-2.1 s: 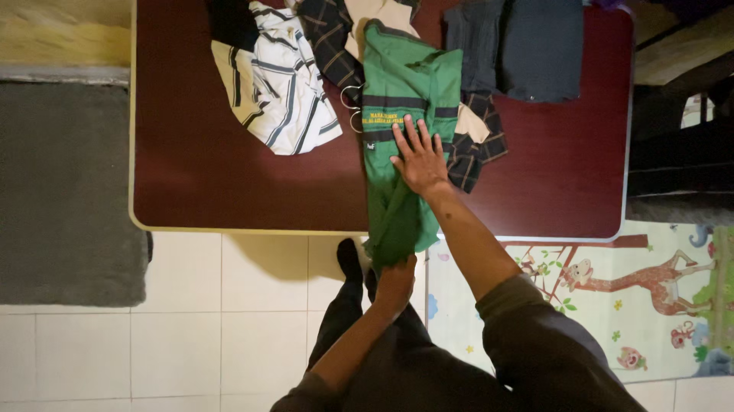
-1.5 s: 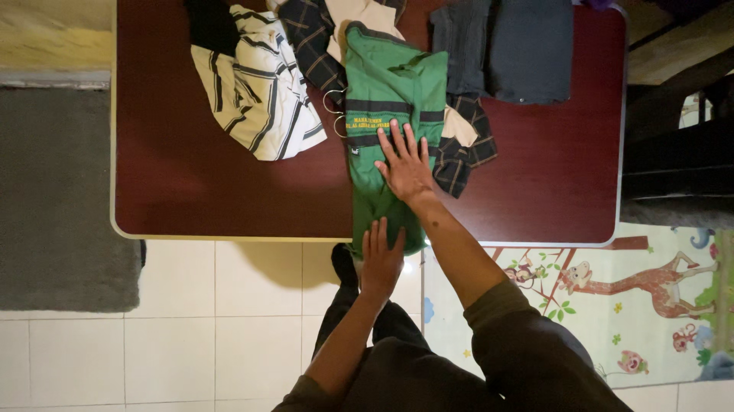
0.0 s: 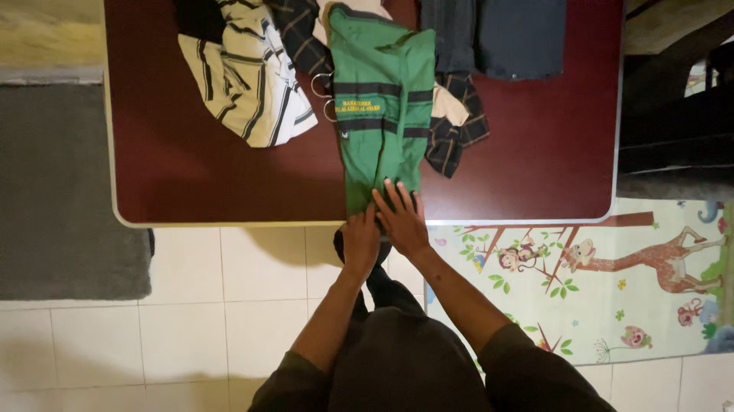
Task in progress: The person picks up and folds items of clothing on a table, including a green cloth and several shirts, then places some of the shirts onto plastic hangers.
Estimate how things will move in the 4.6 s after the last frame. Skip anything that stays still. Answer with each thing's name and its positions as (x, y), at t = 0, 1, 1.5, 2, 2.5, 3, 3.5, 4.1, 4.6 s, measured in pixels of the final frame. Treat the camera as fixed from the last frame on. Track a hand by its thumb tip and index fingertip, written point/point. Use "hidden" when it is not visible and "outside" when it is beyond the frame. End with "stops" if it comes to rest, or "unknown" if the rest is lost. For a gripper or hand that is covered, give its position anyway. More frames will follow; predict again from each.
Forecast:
green shirt with black stripes: (381, 120) (394, 125) (400, 114) (389, 97) (395, 88) (393, 91) (395, 107) stops
left hand: (374, 221)/(373, 202) (404, 248)/(398, 229) (410, 254)/(410, 244) (410, 252)/(408, 242) (406, 241)/(405, 231) (408, 248)/(406, 240) (419, 269)/(418, 256) stops
right hand: (379, 215)/(376, 191) (408, 220)/(409, 191) (416, 211)/(423, 180) (411, 190)/(413, 160) (405, 210)/(401, 200) (409, 205)/(407, 191) (416, 204)/(415, 190) (417, 196)/(416, 178) (414, 196)/(415, 174)

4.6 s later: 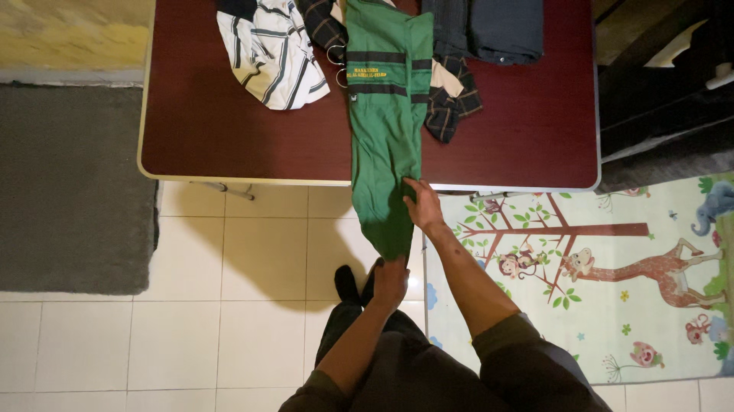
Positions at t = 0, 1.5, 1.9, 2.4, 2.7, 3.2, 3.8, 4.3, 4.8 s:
green shirt with black stripes: (388, 114) (383, 100) (384, 100) (379, 97) (381, 103) (387, 110) (390, 126) (388, 124) (393, 114)
left hand: (408, 271)/(404, 257) (401, 202)/(391, 182) (397, 177)/(399, 169) (400, 185)/(400, 178) (389, 174)/(393, 142) (374, 174)/(377, 139) (375, 187)/(382, 149) (374, 184)/(378, 149) (372, 168)/(379, 131)
right hand: (406, 198)/(407, 178) (400, 173)/(398, 159) (401, 174)/(393, 151) (403, 168)/(401, 149) (405, 170)/(403, 133) (399, 171)/(403, 138) (404, 183)/(402, 150) (406, 179)/(404, 147) (415, 161)/(415, 132)

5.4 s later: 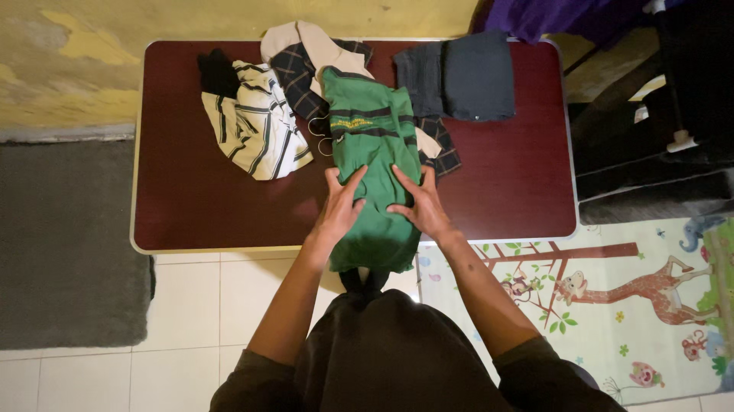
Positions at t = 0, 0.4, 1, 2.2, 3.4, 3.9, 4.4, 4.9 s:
green shirt with black stripes: (374, 169) (376, 163) (378, 168) (405, 188) (381, 173) (379, 182) (378, 180) (378, 173)
left hand: (359, 200)/(363, 167) (355, 179)/(363, 152) (353, 168)/(361, 144) (361, 157)/(395, 134) (371, 143)/(374, 116) (372, 140)/(366, 113) (372, 135)/(364, 110) (374, 167)/(367, 142)
right hand: (389, 213)/(394, 167) (402, 187)/(398, 156) (408, 172)/(406, 148) (440, 153)/(422, 133) (379, 141)/(384, 115) (378, 135)/(386, 111) (378, 133)/(384, 112) (382, 157)/(387, 133)

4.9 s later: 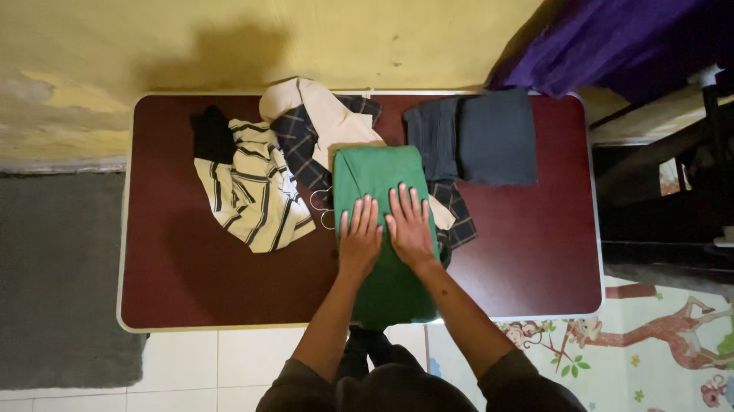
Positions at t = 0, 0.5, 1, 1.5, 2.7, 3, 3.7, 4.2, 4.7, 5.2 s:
left hand: (380, 227)/(372, 201) (372, 257)/(345, 232) (368, 267)/(343, 250) (378, 265)/(364, 248) (376, 262)/(340, 234) (381, 202)/(377, 163) (376, 175)/(372, 153) (370, 174)/(371, 158) (362, 174)/(363, 160) (326, 193)/(323, 179)
right hand: (388, 217)/(394, 191) (398, 251)/(412, 225) (404, 272)/(424, 246) (402, 276)/(431, 257) (410, 271)/(422, 245) (401, 283)/(419, 255) (357, 322)/(375, 286) (391, 310)/(378, 283) (405, 306)/(393, 286) (443, 289)/(419, 276)

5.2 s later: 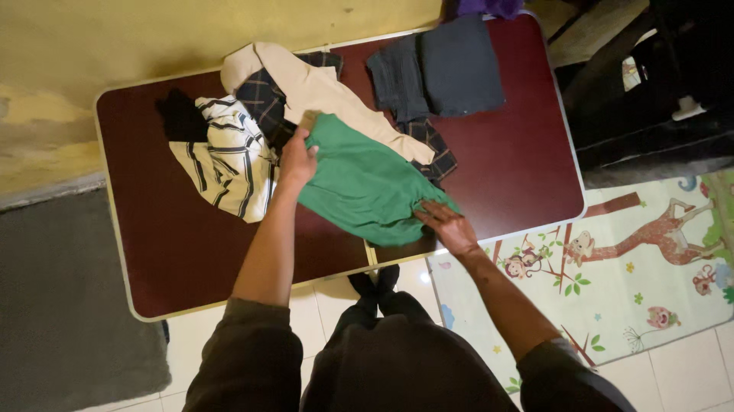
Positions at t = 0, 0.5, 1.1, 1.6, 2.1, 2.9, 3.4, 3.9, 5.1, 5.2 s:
green shirt with black stripes: (367, 183) (387, 197) (425, 219) (466, 219) (468, 207) (494, 176) (514, 172) (515, 170) (523, 153) (523, 153)
left hand: (313, 147)/(307, 133) (323, 180)/(311, 171) (348, 217)/(337, 212) (398, 215)/(388, 210) (397, 205)/(385, 200) (419, 183)/(406, 179) (492, 190)/(484, 162) (493, 197)/(477, 163) (374, 194)/(351, 169) (369, 196)/(345, 172)
right hand: (440, 219)/(415, 210) (473, 199)/(444, 196) (507, 209)/(477, 204) (536, 211)/(517, 198) (538, 193)/(521, 182) (558, 162)/(537, 156) (502, 186)/(503, 159) (509, 184)/(516, 156) (403, 173)/(404, 148) (396, 172)/(398, 147)

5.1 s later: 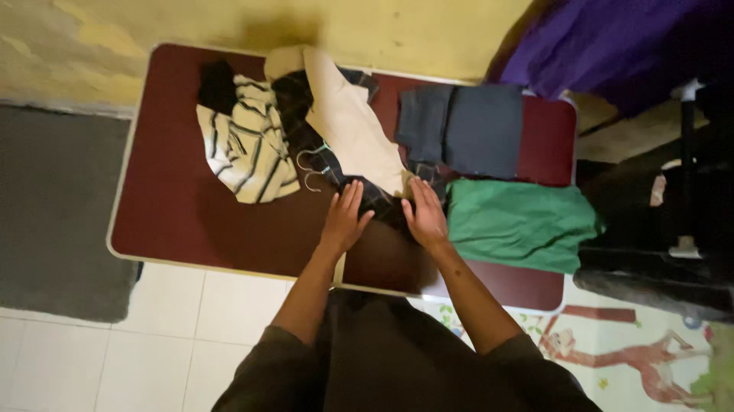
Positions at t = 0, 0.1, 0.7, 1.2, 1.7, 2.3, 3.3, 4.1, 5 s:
beige shirt on a mint hanger: (346, 124) (346, 124) (346, 124) (346, 124) (350, 102) (338, 111) (326, 118) (328, 122) (367, 118)
left hand: (372, 211)/(359, 181) (367, 211)/(353, 182) (346, 201)/(337, 171) (336, 202)/(331, 175) (334, 182)/(327, 157) (339, 133)/(323, 97) (338, 155)/(339, 147) (331, 145)/(333, 140) (330, 81)/(320, 69)
right hand: (405, 201)/(413, 177) (399, 197)/(408, 175) (369, 183)/(369, 160) (377, 176)/(372, 155) (385, 160)/(384, 144) (402, 153)/(398, 147) (360, 155)/(362, 147) (377, 162)/(376, 155) (435, 102)/(438, 90)

